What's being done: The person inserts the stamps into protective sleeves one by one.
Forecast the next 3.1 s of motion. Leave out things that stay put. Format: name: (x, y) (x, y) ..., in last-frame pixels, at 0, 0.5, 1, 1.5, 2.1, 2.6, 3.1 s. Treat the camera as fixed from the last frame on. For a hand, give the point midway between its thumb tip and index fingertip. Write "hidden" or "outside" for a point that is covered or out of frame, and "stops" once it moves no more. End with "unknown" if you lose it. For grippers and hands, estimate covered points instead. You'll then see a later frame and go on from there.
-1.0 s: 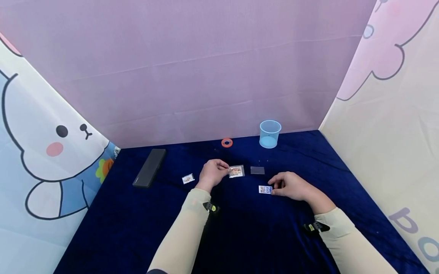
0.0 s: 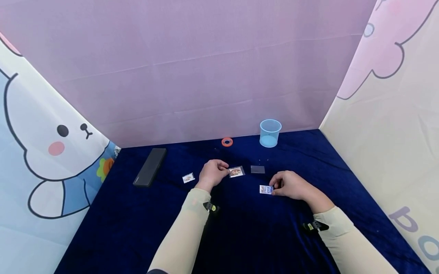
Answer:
blue and white stamp: (266, 190) (269, 187) (276, 180) (285, 170) (292, 164) stops
left hand: (228, 169) (229, 169) (234, 167) (243, 167) (250, 166) (254, 166) (255, 168)
right hand: (270, 191) (274, 188) (280, 179) (288, 168) (295, 164) stops

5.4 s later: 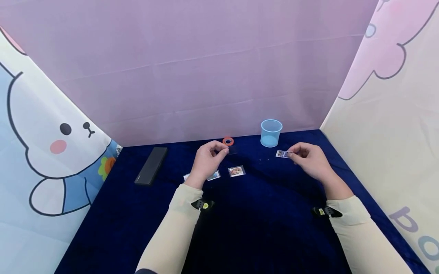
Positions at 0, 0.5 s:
blue and white stamp: (283, 154) (271, 148)
right hand: (287, 154) (275, 146)

